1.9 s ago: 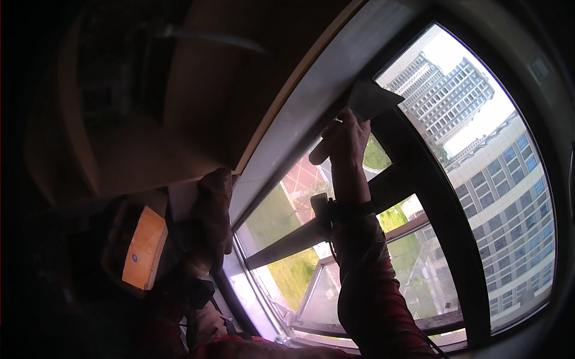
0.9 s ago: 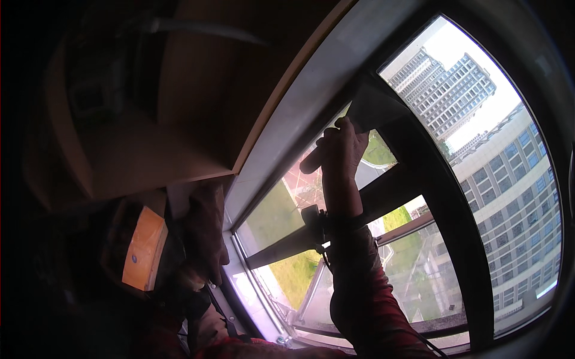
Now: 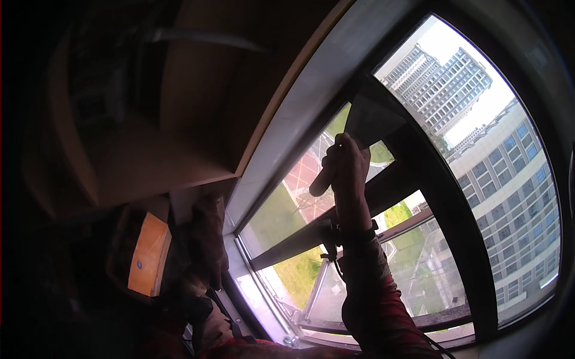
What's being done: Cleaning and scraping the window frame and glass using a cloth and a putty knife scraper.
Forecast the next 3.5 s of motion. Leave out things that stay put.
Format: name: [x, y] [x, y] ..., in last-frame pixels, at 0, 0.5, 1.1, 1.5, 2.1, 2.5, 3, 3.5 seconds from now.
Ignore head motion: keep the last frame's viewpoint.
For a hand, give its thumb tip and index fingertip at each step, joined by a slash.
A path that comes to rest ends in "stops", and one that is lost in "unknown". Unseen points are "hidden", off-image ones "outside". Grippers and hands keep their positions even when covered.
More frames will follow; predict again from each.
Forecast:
metal putty knife with wooden handle: [358, 135] [367, 188] [334, 205] [325, 203] [350, 280] [353, 300] [358, 311] [367, 327]
brown cleaning cloth: [208, 235] [190, 214] [171, 228] [217, 212] [340, 132] [284, 183] [367, 178] [339, 143]
left hand: [215, 215]/[212, 200] [178, 214]/[176, 198] [153, 222]/[151, 204] [214, 202]/[226, 190] [341, 125]/[346, 105] [287, 178]/[289, 172] [379, 180]/[381, 174] [352, 142]/[348, 136]
right hand: [341, 137]/[337, 142] [352, 194]/[350, 196] [339, 211]/[335, 205] [314, 215]/[314, 208] [337, 286]/[336, 286] [341, 306]/[344, 301] [345, 315]/[349, 309] [355, 330]/[356, 329]

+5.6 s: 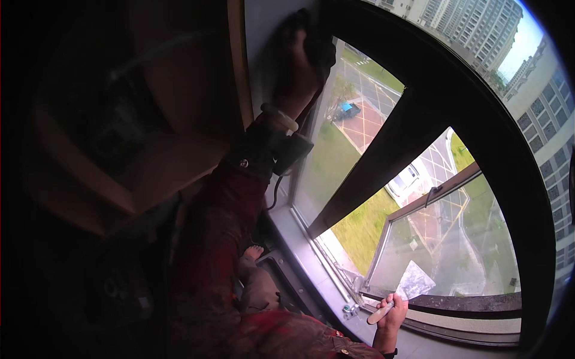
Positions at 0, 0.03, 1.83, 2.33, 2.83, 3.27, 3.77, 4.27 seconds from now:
metal putty knife with wooden handle: [404, 293] [404, 292] [397, 316] [396, 315] [390, 326] [389, 317] [391, 299] [387, 284]
brown cleaning cloth: [313, 47] [315, 45] [313, 187] [367, 148] [357, 211] [399, 139] [373, 205] [382, 169]
left hand: [290, 43]/[297, 37] [299, 38]/[305, 29] [311, 181]/[309, 186] [387, 172]/[385, 164] [348, 191]/[353, 187] [419, 146]/[428, 114] [389, 205]/[405, 188] [401, 140]/[403, 122]
right hand: [395, 296]/[395, 295] [395, 295]/[396, 295] [391, 317]/[391, 318] [389, 317]/[389, 317] [384, 326]/[383, 327] [382, 317]/[382, 318] [383, 301]/[381, 301] [373, 285]/[370, 279]

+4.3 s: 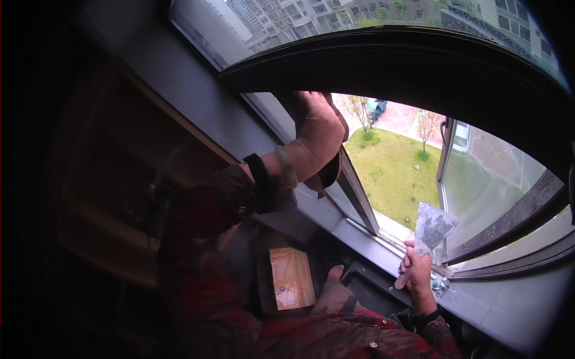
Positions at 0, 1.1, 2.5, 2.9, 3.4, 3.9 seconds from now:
metal putty knife with wooden handle: [426, 242] [426, 184] [375, 156] [363, 154] [348, 111] [378, 177]
brown cleaning cloth: [327, 148] [397, 200] [368, 180] [356, 171] [342, 140] [370, 195]
left hand: [324, 119]/[315, 106] [399, 210]/[402, 180] [311, 121]/[270, 97] [313, 120]/[276, 93] [314, 119]/[285, 88] [311, 118]/[282, 89]
right hand: [410, 249]/[407, 245] [386, 190]/[385, 179] [357, 170]/[357, 173] [346, 173]/[348, 168] [332, 145]/[338, 140] [363, 189]/[366, 191]

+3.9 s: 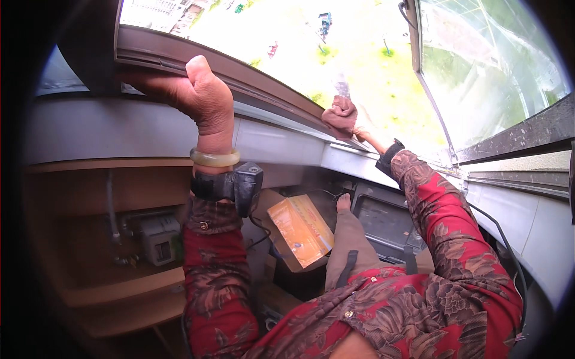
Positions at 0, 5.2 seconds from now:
metal putty knife with wooden handle: [342, 92] [383, 131]
brown cleaning cloth: [341, 118] [368, 142]
right hand: [328, 114]/[333, 115] [362, 143]/[366, 139]

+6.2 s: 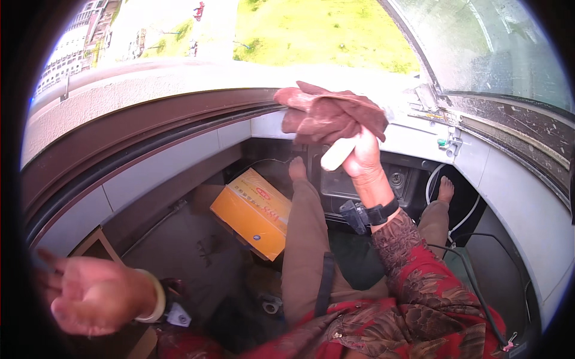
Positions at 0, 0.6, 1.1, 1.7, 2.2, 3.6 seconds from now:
metal putty knife with wooden handle: [358, 133] [333, 92] [325, 94] [353, 66] [336, 75] [329, 80]
brown cleaning cloth: [328, 112] [327, 85] [325, 83] [322, 74] [322, 85] [330, 81]
left hand: [64, 288]/[45, 258] [314, 226]/[308, 217] [307, 221]/[301, 209] [307, 216]/[301, 205] [308, 219]/[304, 210] [305, 221]/[301, 214]
right hand: [358, 107]/[340, 97] [325, 83]/[320, 81] [311, 83]/[312, 82] [337, 65]/[330, 58] [324, 75]/[320, 79] [316, 81]/[321, 79]

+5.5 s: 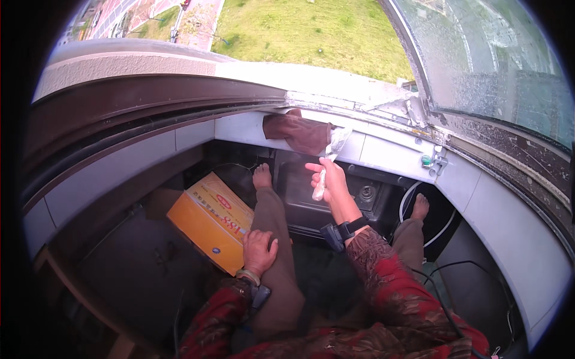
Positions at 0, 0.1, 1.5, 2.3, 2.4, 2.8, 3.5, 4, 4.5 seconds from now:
metal putty knife with wooden handle: [332, 156] [338, 162] [483, 138] [537, 131] hidden hidden hidden hidden hidden
left hand: [276, 241]/[271, 233] [275, 241]/[271, 234] [274, 234]/[269, 228] [274, 230]/[268, 224] [279, 227]/[274, 221] [281, 224]/[275, 218] [286, 221]/[279, 215] [286, 214]/[279, 209] [283, 217]/[278, 212]
right hand: [323, 155]/[319, 159] [329, 164]/[327, 164] [468, 163]/[475, 147] [529, 151]/[518, 122] [556, 115]/[541, 84] unknown

